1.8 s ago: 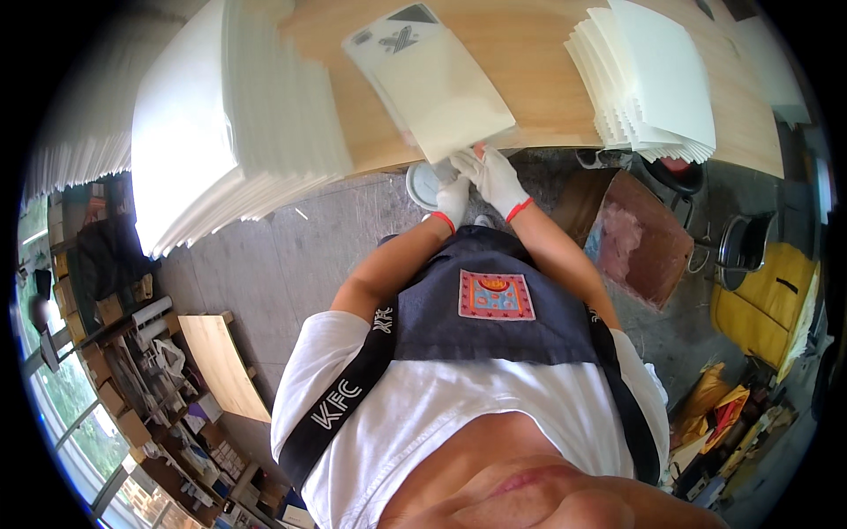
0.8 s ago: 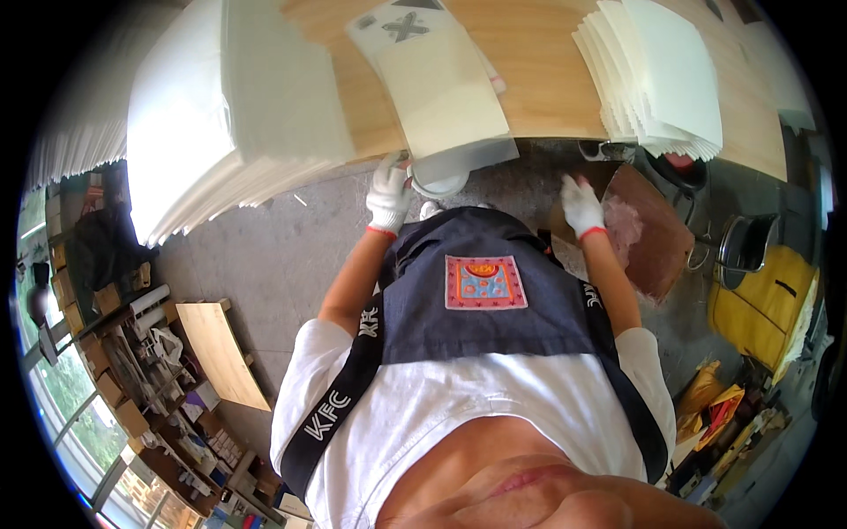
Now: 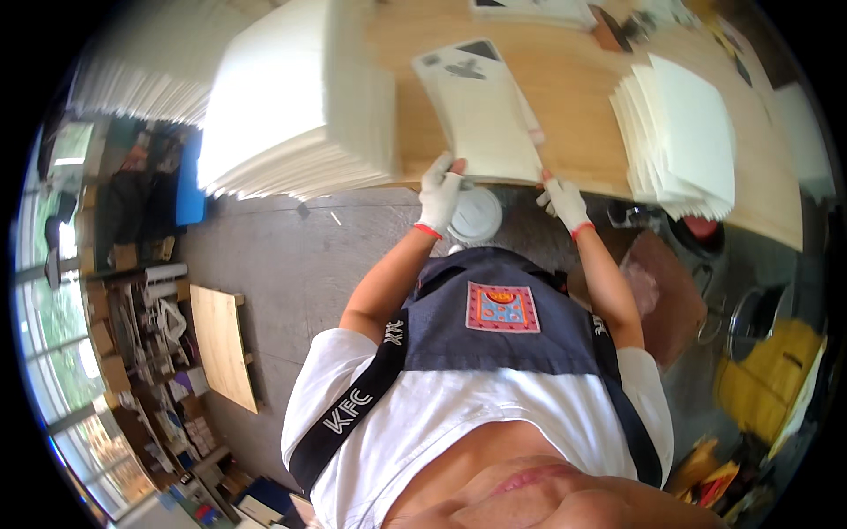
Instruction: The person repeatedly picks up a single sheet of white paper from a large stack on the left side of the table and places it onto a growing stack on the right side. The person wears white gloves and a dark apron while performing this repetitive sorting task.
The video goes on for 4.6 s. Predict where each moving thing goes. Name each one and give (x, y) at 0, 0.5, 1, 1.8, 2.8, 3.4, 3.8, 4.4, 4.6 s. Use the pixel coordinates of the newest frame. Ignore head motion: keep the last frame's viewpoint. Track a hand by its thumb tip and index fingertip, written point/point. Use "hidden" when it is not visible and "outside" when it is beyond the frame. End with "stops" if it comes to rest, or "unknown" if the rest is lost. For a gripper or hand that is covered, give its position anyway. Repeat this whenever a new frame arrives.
bundle of cream paper sheets: (487, 122) (243, 85) (267, 90) stops
clear printed plastic sleeve: (487, 122) (243, 85) (267, 90) stops
bundle of cream paper sheets: (696, 130) (696, 130) (693, 129) (694, 126) (704, 118) (702, 100) (694, 82) (537, 143) (561, 180)
left hand: (457, 168)/(458, 168) (196, 180)/(189, 156) (364, 222)/(365, 210) (475, 148)/(477, 133) (555, 142)/(562, 122) (669, 116)/(674, 113) (588, 121)/(575, 76) (489, 140)/(480, 116) (473, 148)/(471, 128)
right hand: (544, 174)/(543, 183) (328, 90)/(341, 113) (671, 174)/(657, 173) (700, 173)/(691, 170) (674, 152)/(686, 148) (739, 155)/(725, 164) (720, 139)/(714, 135) (591, 187)/(587, 191) (608, 212)/(602, 203)

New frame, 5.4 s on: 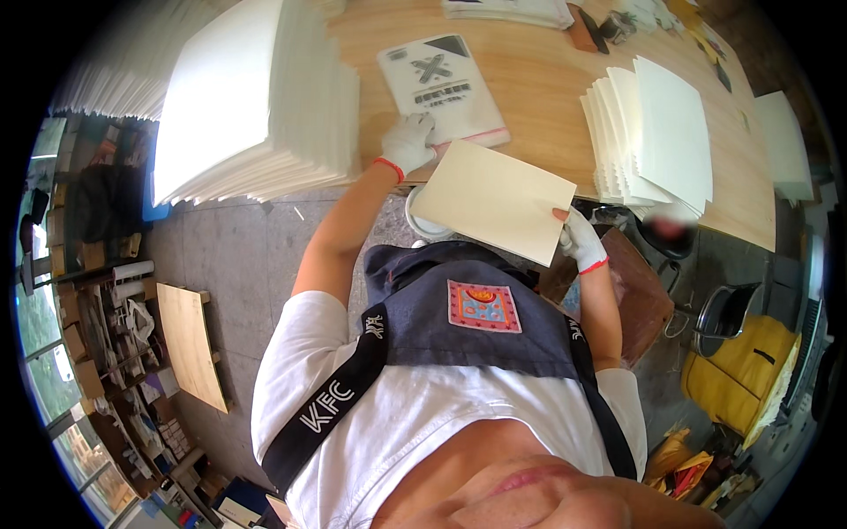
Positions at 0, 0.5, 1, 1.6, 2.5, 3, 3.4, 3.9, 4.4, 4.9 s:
bundle of cream paper sheets: (496, 200) (499, 165) (489, 167) (460, 129) (453, 136) (453, 139) (453, 138) (192, 70) (216, 87) (216, 87)
clear printed plastic sleeve: (441, 94) (438, 91) (438, 94) (461, 133) (455, 144) (453, 139) (453, 138) (192, 70) (216, 87) (216, 87)
left hand: (424, 143)/(431, 124) (413, 129)/(424, 116) (435, 146)/(430, 130) (465, 204)/(471, 201) (413, 212)/(415, 204) (421, 196)/(415, 194) (423, 181)/(422, 182) (138, 186)/(133, 169) (262, 225)/(263, 215) (413, 203)/(418, 197)
right hand: (553, 209)/(544, 202) (546, 203)/(542, 197) (535, 210)/(531, 202) (496, 187)/(483, 181) (588, 265)/(588, 256) (497, 193)/(505, 184) (510, 183)/(514, 194) (309, 96)/(309, 113) (562, 162)/(547, 164) (658, 182)/(647, 174)

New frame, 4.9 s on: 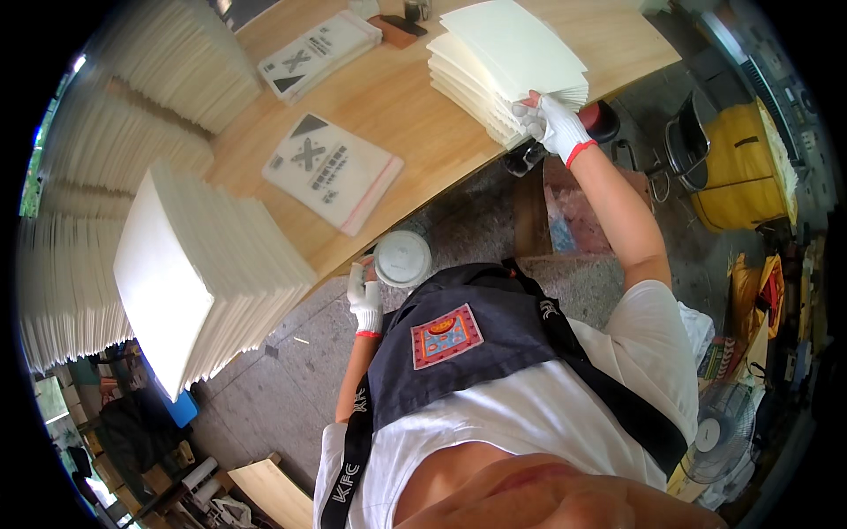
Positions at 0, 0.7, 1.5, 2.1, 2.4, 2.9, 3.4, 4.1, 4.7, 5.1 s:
bundle of cream paper sheets: (513, 48) (515, 41) (393, 127) (381, 162) (386, 163) (434, 202) (407, 193) (399, 206) (358, 186) (357, 188)
clear printed plastic sleeve: (332, 172) (332, 172) (332, 172) (332, 172) (332, 172) (324, 174) (320, 170) (328, 176) (362, 190) (361, 193)
left hand: (370, 268)/(371, 260) (400, 232)/(403, 227) (339, 145)/(333, 132) (342, 186)/(329, 177) (345, 190)/(337, 179) (346, 218)/(335, 202) (321, 214)/(324, 201) (396, 214)/(396, 205) (390, 253)/(394, 248) (379, 259)/(385, 259)
right hand: (535, 95)/(523, 97) (543, 81)/(538, 87) (482, 155)/(476, 148) (438, 149)/(439, 141) (446, 155)/(452, 150) (486, 178)/(475, 174) (465, 190)/(459, 186) (460, 216)/(449, 209) (415, 235)/(404, 230) (409, 247)/(407, 244)

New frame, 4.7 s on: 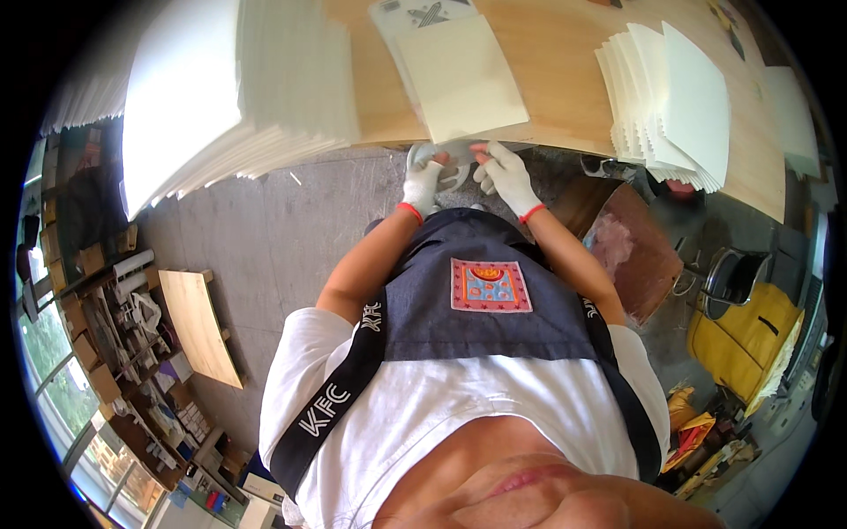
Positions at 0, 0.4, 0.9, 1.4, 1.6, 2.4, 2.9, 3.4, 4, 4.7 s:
bundle of cream paper sheets: (462, 79) (459, 81) (456, 89) (454, 90) (460, 74) (175, 76) stops
clear printed plastic sleeve: (463, 86) (460, 87) (458, 97) (455, 91) (460, 74) (175, 76) stops
bundle of cream paper sheets: (696, 103) (696, 103) (696, 103) (696, 103) (696, 103) (696, 103) (699, 106) (697, 104) (702, 109) (520, 127)
left hand: (444, 158)/(450, 157) (430, 157)/(435, 160) (424, 167)/(431, 157) (415, 139)/(412, 142) (430, 122)/(429, 123) (154, 205)/(138, 186) (391, 161)/(394, 148) (457, 119)/(461, 107) (423, 94)/(426, 85) (417, 84)/(424, 72)
right hand: (482, 162)/(474, 150) (467, 168)/(467, 163) (516, 177)/(523, 150) (524, 124)/(533, 123) (521, 131)/(516, 141) (366, 29)/(364, 69) (678, 144)/(666, 136) (678, 138)/(671, 131) (703, 178)/(701, 167) (555, 171)/(550, 162)

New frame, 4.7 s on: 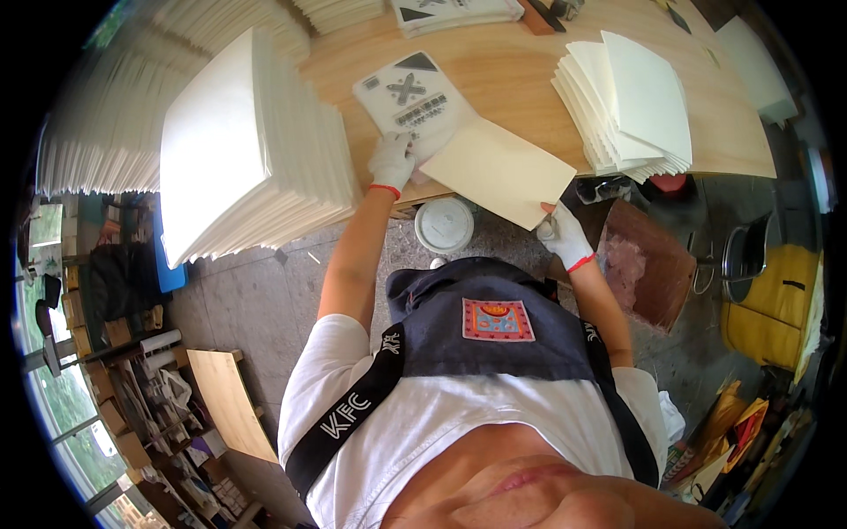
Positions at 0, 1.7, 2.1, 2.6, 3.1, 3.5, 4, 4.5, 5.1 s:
bundle of cream paper sheets: (500, 171) (464, 191) (460, 154) (448, 140) (446, 150) (444, 148) (441, 149) (385, 104) (203, 153)
clear printed plastic sleeve: (417, 112) (417, 125) (459, 154) (449, 146) (449, 156) (445, 152) (441, 149) (384, 104) (203, 153)
left hand: (406, 152)/(410, 141) (442, 205)/(456, 199) (471, 218)/(474, 212) (432, 215)/(438, 215) (426, 231)/(426, 227) (427, 219)/(427, 216) (412, 202)/(417, 211) (360, 206)/(354, 206) (194, 260)/(183, 244)
right hand: (542, 202)/(536, 196) (497, 238)/(492, 228) (484, 203)/(480, 197) (457, 214)/(455, 210) (575, 211)/(567, 208) (503, 206)/(501, 189) (507, 171)/(517, 176) (466, 153)/(454, 160) (339, 130)/(344, 155)

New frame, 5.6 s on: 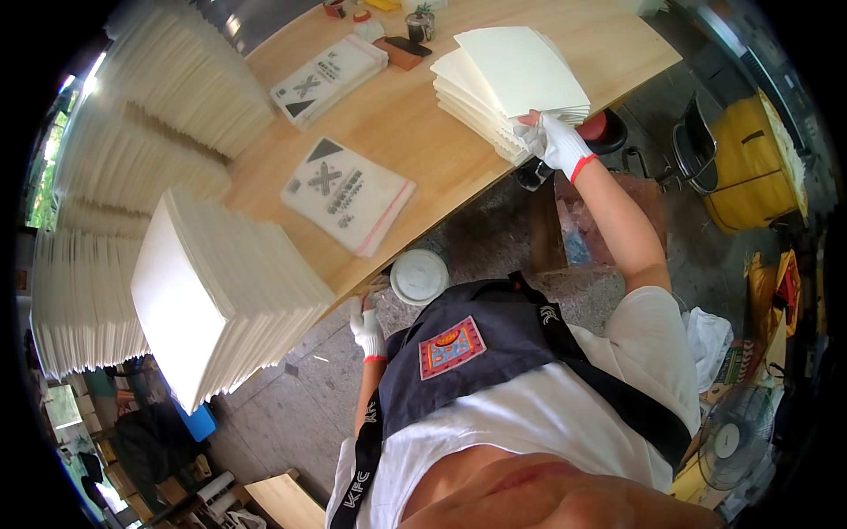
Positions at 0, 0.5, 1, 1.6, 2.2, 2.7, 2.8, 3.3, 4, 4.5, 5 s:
bundle of cream paper sheets: (521, 70) (526, 66) (457, 147) (421, 210) (409, 218) (403, 236) (406, 236) (390, 238) (385, 202) (386, 202) (385, 210)
clear printed plastic sleeve: (348, 196) (346, 190) (342, 194) (339, 192) (344, 196) (352, 210) (357, 201) (359, 209) (392, 205) (393, 207) (391, 215)
left hand: (367, 300)/(367, 291) (374, 235)/(365, 227) (362, 235)/(358, 224) (348, 233)/(349, 215) (394, 226)/(396, 217) (411, 258)/(416, 249) (413, 260)/(422, 251) (403, 267)/(413, 254) (421, 269)/(426, 262) (400, 277)/(406, 272) (401, 280)/(396, 275)
right hand: (534, 112)/(521, 120) (541, 88)/(540, 91) (529, 163)/(517, 154) (480, 234)/(474, 226) (466, 252)/(459, 245) (455, 273)/(452, 271) (455, 273)/(451, 271) (433, 276)/(428, 274) (432, 255)/(431, 263) (422, 266)/(420, 260) (480, 231)/(472, 215)

